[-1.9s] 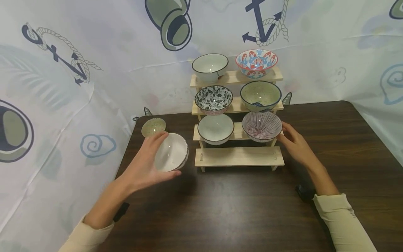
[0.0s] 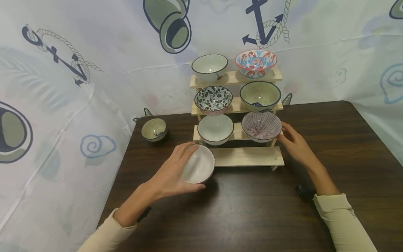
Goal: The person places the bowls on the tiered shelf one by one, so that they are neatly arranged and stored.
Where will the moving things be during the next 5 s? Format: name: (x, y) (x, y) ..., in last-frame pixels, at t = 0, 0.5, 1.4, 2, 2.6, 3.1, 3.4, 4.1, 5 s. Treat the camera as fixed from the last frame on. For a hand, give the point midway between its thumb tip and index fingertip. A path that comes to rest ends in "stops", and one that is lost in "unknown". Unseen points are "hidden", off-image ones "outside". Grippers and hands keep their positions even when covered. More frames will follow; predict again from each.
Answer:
white bowl with patterned outside: (197, 165) (205, 167) (215, 168) (223, 169) (232, 170) (239, 168) (242, 167) (248, 166) (256, 162)
left hand: (197, 166) (205, 168) (214, 171) (221, 172) (231, 173) (236, 172) (239, 170) (244, 168) (253, 163)

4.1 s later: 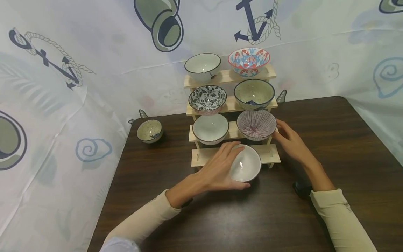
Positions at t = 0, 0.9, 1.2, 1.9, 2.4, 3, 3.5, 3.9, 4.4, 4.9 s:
white bowl with patterned outside: (244, 164) (252, 160) (255, 159) (259, 157) stops
left hand: (241, 166) (249, 161) (252, 161) (257, 159) (259, 160) (260, 159) (254, 158) (247, 159) (240, 162) (229, 163)

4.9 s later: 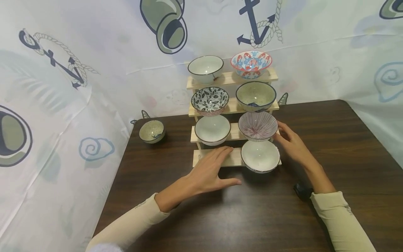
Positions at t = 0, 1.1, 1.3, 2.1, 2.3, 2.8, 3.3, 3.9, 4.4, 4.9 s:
left hand: (231, 164) (200, 158) (192, 153) (172, 135) (167, 133) (160, 130) (155, 128) (153, 128) (152, 130) (148, 126)

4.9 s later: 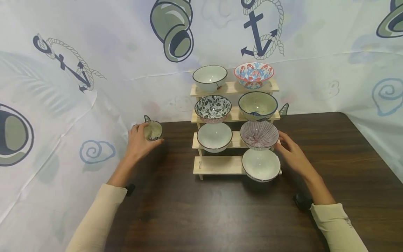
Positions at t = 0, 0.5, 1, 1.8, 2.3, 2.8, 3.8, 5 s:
olive green bowl with blue motif: (151, 132) (149, 132) (152, 135) (157, 140) (159, 146) (165, 152) (181, 164) (204, 173)
left hand: (151, 131) (150, 132) (152, 137) (157, 141) (160, 147) (167, 153) (181, 166) (204, 177)

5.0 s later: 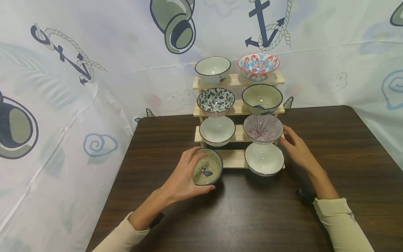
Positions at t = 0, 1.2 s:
olive green bowl with blue motif: (207, 167) (218, 163)
left hand: (206, 170) (218, 165)

